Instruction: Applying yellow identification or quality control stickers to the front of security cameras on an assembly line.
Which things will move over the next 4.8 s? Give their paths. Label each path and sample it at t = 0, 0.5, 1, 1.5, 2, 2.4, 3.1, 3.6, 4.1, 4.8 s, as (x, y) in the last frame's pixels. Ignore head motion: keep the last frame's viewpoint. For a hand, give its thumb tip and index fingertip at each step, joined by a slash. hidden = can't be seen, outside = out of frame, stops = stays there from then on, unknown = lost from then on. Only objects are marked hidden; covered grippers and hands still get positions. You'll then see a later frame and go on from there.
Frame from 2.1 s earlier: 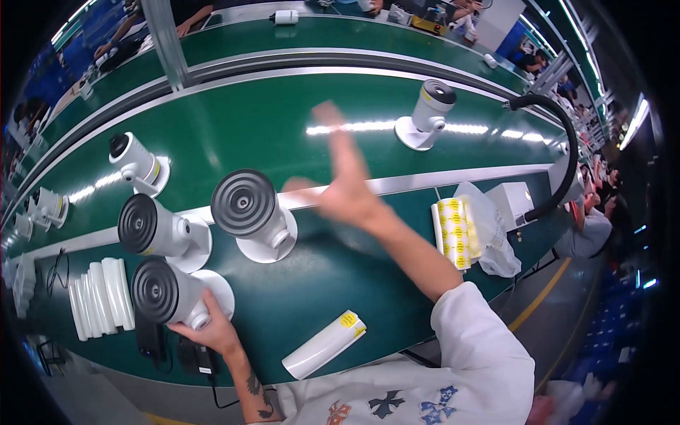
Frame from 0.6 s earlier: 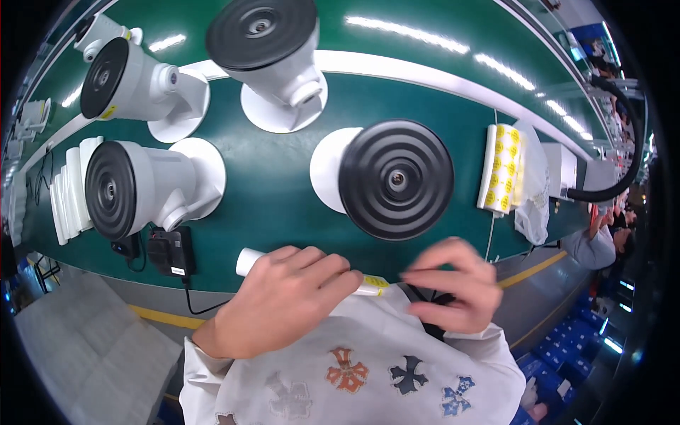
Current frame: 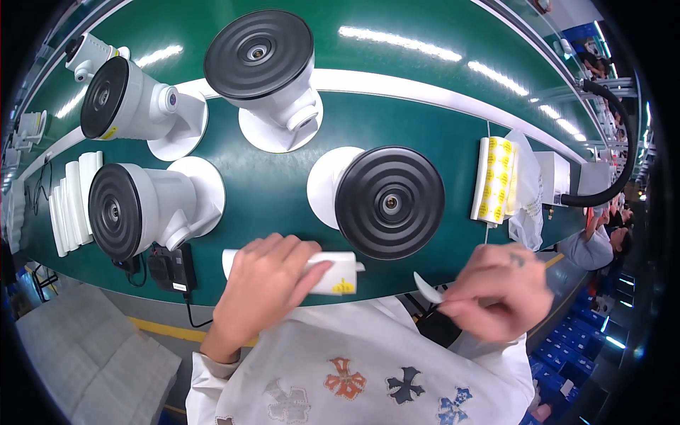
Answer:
white camera with black ribbed face: (376, 199) (376, 199) (376, 199) (376, 199) (381, 198) (383, 199) (384, 197) (457, 242) (398, 226) (457, 134)
rolled white sheet of yellow stickers: (292, 270) (281, 244) (266, 247) stops
round yellow sticker: (427, 288) (394, 212) (398, 216) (397, 213) (396, 211) (391, 208) (399, 202) (398, 202) (396, 201) hidden
left hand: (327, 274)/(316, 260) (321, 254)/(313, 232) (353, 259)/(362, 233) (375, 267)/(387, 238) (395, 248)/(399, 181) (389, 198)/(396, 139) (392, 212)/(383, 126) (338, 283)/(343, 147) (328, 216)/(352, 160) (320, 212)/(328, 158)
right hand: (436, 309)/(449, 294) (416, 212)/(432, 209) (420, 212)/(435, 213) (416, 208)/(430, 206) (428, 178)/(436, 140) (419, 178)/(420, 145) (387, 269)/(401, 136) (575, 236)/(489, 130) (419, 278)/(402, 196) (506, 135)/(497, 83)

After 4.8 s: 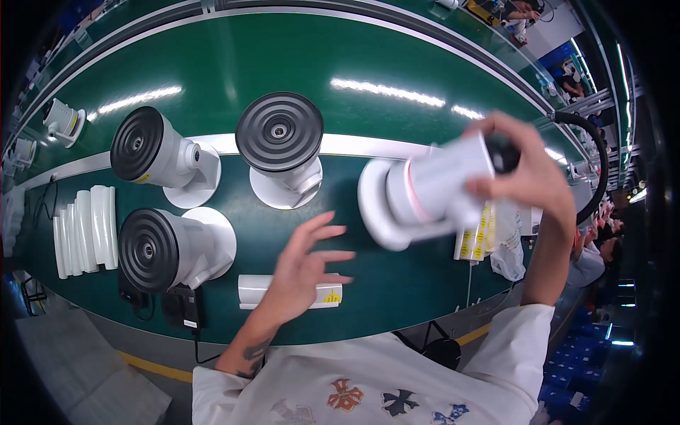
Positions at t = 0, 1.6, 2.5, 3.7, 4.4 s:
white camera with black ribbed face: (436, 189) (202, 56) stops
white camera with black ribbed face: (283, 150) (283, 150) (283, 150) (348, 262) (350, 264)
rolled white sheet of yellow stickers: (290, 291) (300, 283) (298, 237) (275, 259) (275, 259)
round yellow sticker: hidden (349, 270) (392, 227) (360, 280) (367, 270)
left hand: (326, 258)/(329, 213) (339, 271)/(325, 267) (332, 241)/(282, 204) (374, 306)/(346, 215) (373, 308)/(351, 216)
right hand: (475, 186)/(469, 141) (359, 276)/(354, 260) (405, 236)/(410, 232) (379, 284)/(381, 273) (379, 262)/(387, 254)

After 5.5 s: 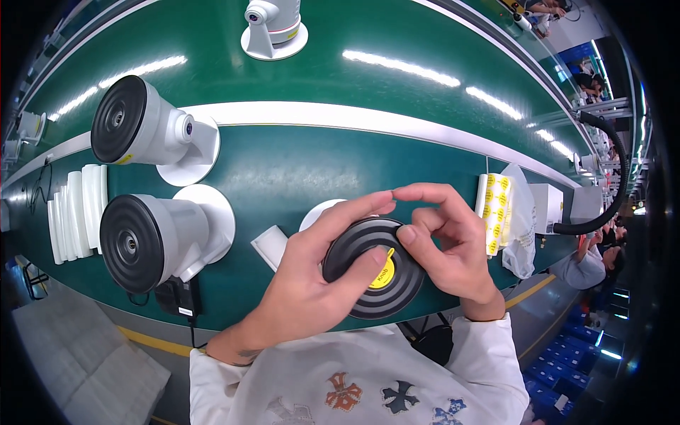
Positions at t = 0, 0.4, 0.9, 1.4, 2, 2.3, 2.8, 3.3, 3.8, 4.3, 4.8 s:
white camera with black ribbed face: (363, 261) (367, 264) (371, 265) (415, 264) (391, 261) (399, 251) (420, 92) (404, 37) (390, 37) (374, 31) (309, 20)
rolled white sheet of yellow stickers: (276, 252) (276, 252) (276, 252) (276, 252) (276, 252) (276, 252) (276, 252) (276, 252) (276, 252) (276, 252) (306, 278)
round yellow sticker: (379, 272) (376, 272) (378, 268) (514, 271) (360, 231) (353, 231) hidden hidden hidden hidden hidden
left hand: (385, 259)/(384, 198) (381, 274)/(383, 195) (369, 258)/(348, 168) (297, 260)/(348, 177) (337, 283)/(336, 171) (348, 270)/(334, 166) (318, 298)/(248, 251) (336, 252)/(297, 220) (383, 80)/(359, 26) (370, 75)/(334, 26) (296, 254)/(257, 232)
right hand: (399, 234)/(398, 192) (399, 236)/(396, 194) (396, 318)/(372, 211) (534, 266)/(458, 175) (397, 233)/(368, 217) (409, 239)/(384, 207) (443, 81)/(457, 43) (399, 8)/outside (393, 14)/(406, 4) (373, 6)/outside (323, 272)/(315, 231)

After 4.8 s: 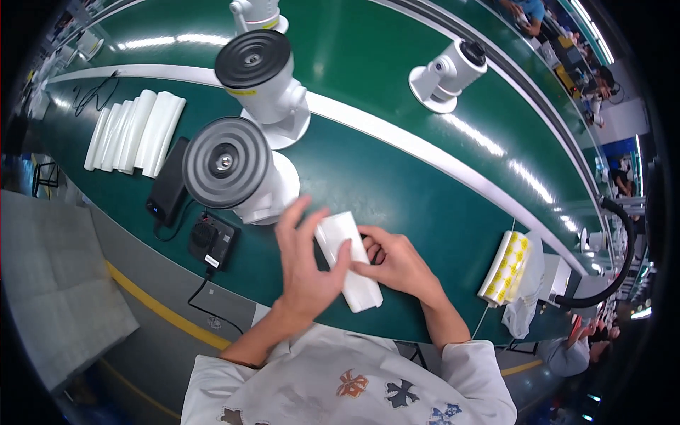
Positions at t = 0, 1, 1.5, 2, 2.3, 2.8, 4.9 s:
white camera with black ribbed face: (240, 170) (240, 170) (240, 170) (235, 179) (335, 252) (367, 278) (368, 282)
rolled white sheet of yellow stickers: (348, 261) (386, 260) (372, 226) (414, 218) stops
round yellow sticker: hidden (390, 259) (426, 241) (466, 275) (423, 290) (385, 311) (383, 297)
left hand: (341, 243)/(322, 208) (371, 274)/(370, 263) (379, 240)/(353, 214) (276, 200)/(172, 152) (358, 305)/(311, 205) (380, 315)/(364, 268) (367, 306)/(373, 270)
right hand: (353, 270)/(356, 233) (395, 289)/(393, 269) (427, 259)/(437, 252) (470, 285)/(479, 279) (441, 292)/(449, 283) (401, 313)/(407, 305) (397, 292)/(406, 286)

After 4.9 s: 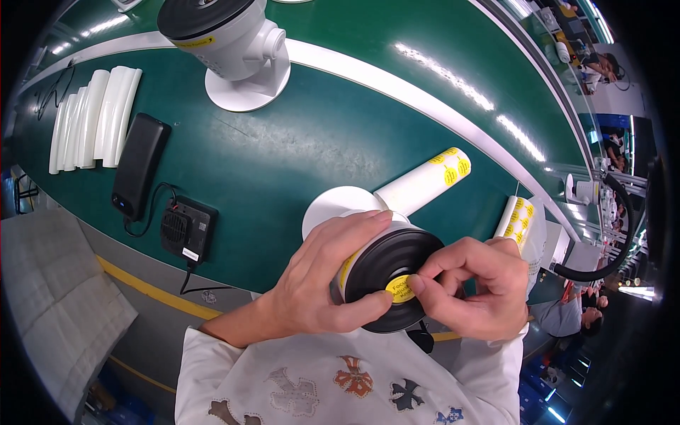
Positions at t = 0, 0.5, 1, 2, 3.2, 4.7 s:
white camera with black ribbed face: (377, 263) (378, 263) (377, 263) (391, 269) (393, 270) (438, 268)
round yellow sticker: (401, 289) (401, 289) (399, 286) (395, 281) (396, 270) (371, 238)
left hand: (377, 292)/(388, 258) (379, 294)/(387, 252) (380, 292)/(388, 250) (400, 278)/(416, 221) (400, 259)/(418, 202) (366, 284)/(373, 155)

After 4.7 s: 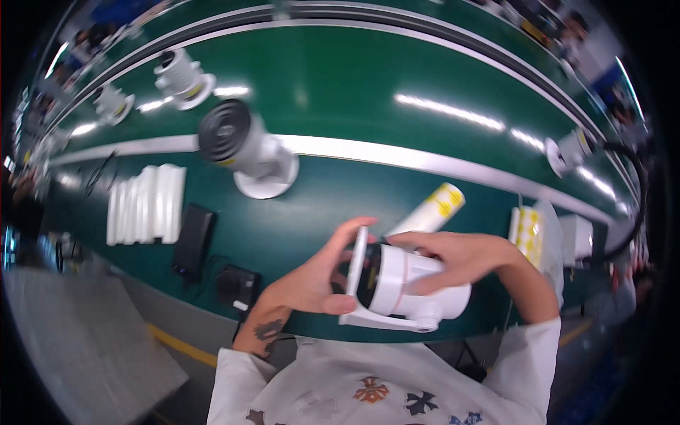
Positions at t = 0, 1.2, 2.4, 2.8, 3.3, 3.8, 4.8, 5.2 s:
white camera with black ribbed face: (404, 282) (401, 88) stops
white camera with black ribbed face: (246, 147) (246, 147) (246, 147) (289, 211) (392, 290) stops
rolled white sheet of yellow stickers: (427, 216) (408, 235) (408, 211) stops
round yellow sticker: hidden hidden (477, 256) (483, 278) (414, 314) (409, 302) stops
left hand: (363, 305)/(367, 216) (375, 246)/(380, 220) (291, 158)/(216, 156) (334, 243)/(248, 185) (411, 324)/(389, 254) (413, 325)/(391, 257) (410, 330)/(390, 286) (411, 329)/(397, 302)
right hand: (421, 298)/(404, 261) (435, 252)/(430, 226) (480, 262)/(489, 261) (492, 283)/(501, 278) (429, 315)/(432, 307) (418, 297)/(424, 289) stops

